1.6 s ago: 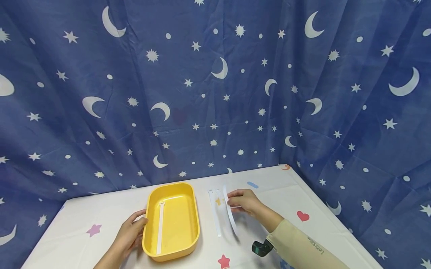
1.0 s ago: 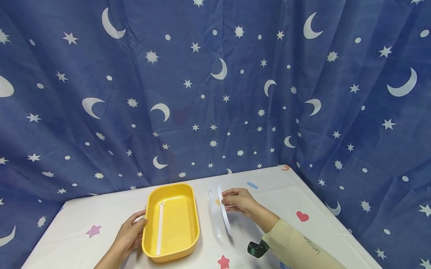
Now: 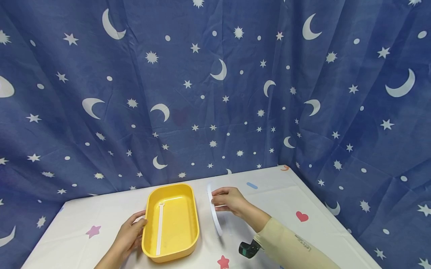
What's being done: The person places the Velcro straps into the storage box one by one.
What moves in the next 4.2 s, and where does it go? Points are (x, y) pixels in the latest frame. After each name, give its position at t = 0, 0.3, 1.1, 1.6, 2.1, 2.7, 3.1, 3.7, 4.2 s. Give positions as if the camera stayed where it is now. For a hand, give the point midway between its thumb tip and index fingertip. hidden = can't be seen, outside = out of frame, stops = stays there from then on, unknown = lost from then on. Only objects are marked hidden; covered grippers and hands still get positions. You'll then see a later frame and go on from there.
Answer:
white Velcro strap: (213, 208) (209, 208) (200, 209) (192, 212) (185, 216) (179, 220) (175, 221) (170, 224) (170, 226)
right hand: (211, 198) (207, 197) (197, 200) (190, 202) (183, 207) (177, 212) (174, 212) (169, 215) (168, 217)

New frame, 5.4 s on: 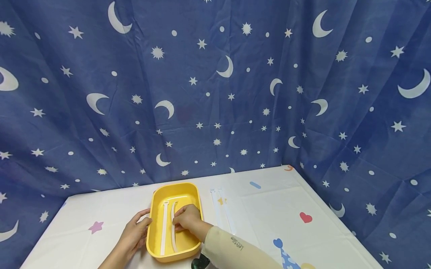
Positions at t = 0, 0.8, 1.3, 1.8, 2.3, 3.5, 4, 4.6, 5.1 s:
right hand: (173, 221) (174, 223) (174, 224) (172, 223) (171, 221) (221, 188) (225, 202) stops

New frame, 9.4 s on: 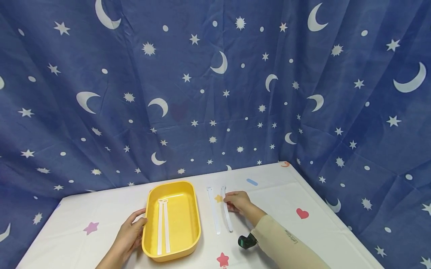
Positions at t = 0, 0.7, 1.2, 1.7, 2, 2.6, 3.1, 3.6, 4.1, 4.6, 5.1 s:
white Velcro strap: (225, 207) (225, 207) (224, 208) (219, 206) (217, 206) (209, 206) (205, 206) (199, 207) (190, 210) (183, 213) (181, 214)
right hand: (223, 199) (224, 198) (222, 198) (217, 197) (215, 197) (208, 197) (204, 197) (197, 198) (188, 200) (182, 204) (179, 205)

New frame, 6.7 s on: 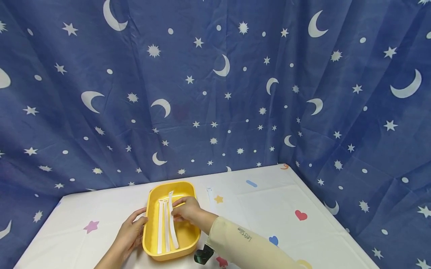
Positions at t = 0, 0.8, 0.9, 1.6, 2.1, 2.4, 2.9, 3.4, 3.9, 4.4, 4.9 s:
right hand: (171, 211) (170, 214) (170, 214) (171, 216) (171, 217) (171, 218) (171, 219) (172, 220) (171, 219) (171, 217) (181, 188)

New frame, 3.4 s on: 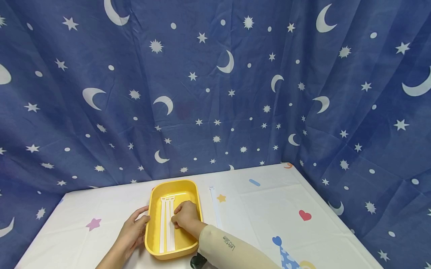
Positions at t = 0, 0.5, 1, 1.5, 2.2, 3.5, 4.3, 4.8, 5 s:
right hand: (174, 219) (174, 218) (173, 216) (183, 187) (215, 188) (216, 203) stops

